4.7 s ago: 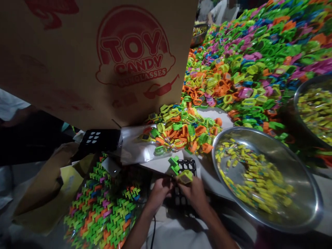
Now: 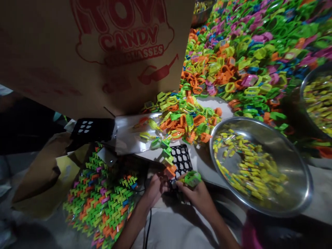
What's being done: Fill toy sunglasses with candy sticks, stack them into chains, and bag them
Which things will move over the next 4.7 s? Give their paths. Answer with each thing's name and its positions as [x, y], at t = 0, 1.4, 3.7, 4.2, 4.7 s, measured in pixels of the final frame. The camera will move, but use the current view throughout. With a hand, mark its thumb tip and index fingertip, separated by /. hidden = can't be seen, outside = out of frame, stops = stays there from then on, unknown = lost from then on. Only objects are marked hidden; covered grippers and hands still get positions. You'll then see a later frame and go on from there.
black perforated tray with toy chain: [179, 168] [171, 179] hidden [172, 186] [177, 179]
yellow toy sunglasses: [169, 160] [161, 169] hidden [160, 173] [164, 168]
orange toy sunglasses: [171, 171] [162, 179] hidden [161, 184] [165, 179]
green toy sunglasses: [192, 179] [162, 191] hidden [162, 196] [166, 192]
green toy sunglasses: hidden hidden hidden [163, 210] [167, 204]
yellow toy sunglasses: hidden hidden hidden [174, 137] [189, 164]
left hand: [171, 175]/[166, 174] [159, 191]/[156, 183] unknown
right hand: [177, 182]/[178, 183] [168, 140]/[163, 137] [186, 174]/[181, 172] [173, 144]/[171, 141] [195, 174]/[191, 173]

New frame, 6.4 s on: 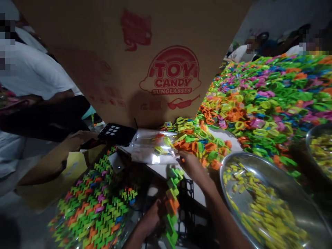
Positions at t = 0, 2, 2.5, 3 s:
black perforated tray with toy chain: [181, 206] [184, 199] [185, 200] [181, 198]
yellow toy sunglasses: [173, 193] [174, 188] [174, 188] [172, 185]
orange toy sunglasses: [173, 205] [175, 198] [175, 199] [172, 196]
green toy sunglasses: [172, 221] [177, 212] [177, 213] [172, 210]
green toy sunglasses: [172, 237] [179, 227] [180, 228] [173, 225]
yellow toy sunglasses: hidden [169, 142] [203, 173] [193, 188]
left hand: [171, 203]/[171, 206] [181, 212]/[176, 209] [175, 197]/[171, 199] [172, 192]/[169, 195]
right hand: [178, 161]/[174, 159] [167, 146]/[169, 145] [192, 170]/[191, 176] [186, 189]/[185, 194]

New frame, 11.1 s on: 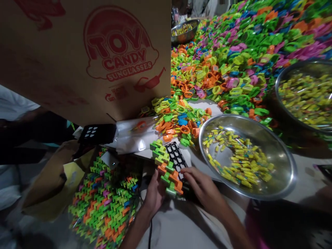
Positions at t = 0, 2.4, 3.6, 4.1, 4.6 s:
black perforated tray with toy chain: [172, 168] hidden hidden [166, 186] [168, 184]
orange toy sunglasses: [163, 169] hidden hidden [158, 185] [158, 184]
orange toy sunglasses: [178, 187] hidden hidden [171, 209] [169, 209]
green toy sunglasses: hidden hidden [177, 152] [164, 154] [167, 154]
right hand: [184, 178]/[177, 175] [169, 184]/[175, 182] [167, 156]/[170, 161] [168, 160]/[165, 161] [190, 156]/[186, 147]

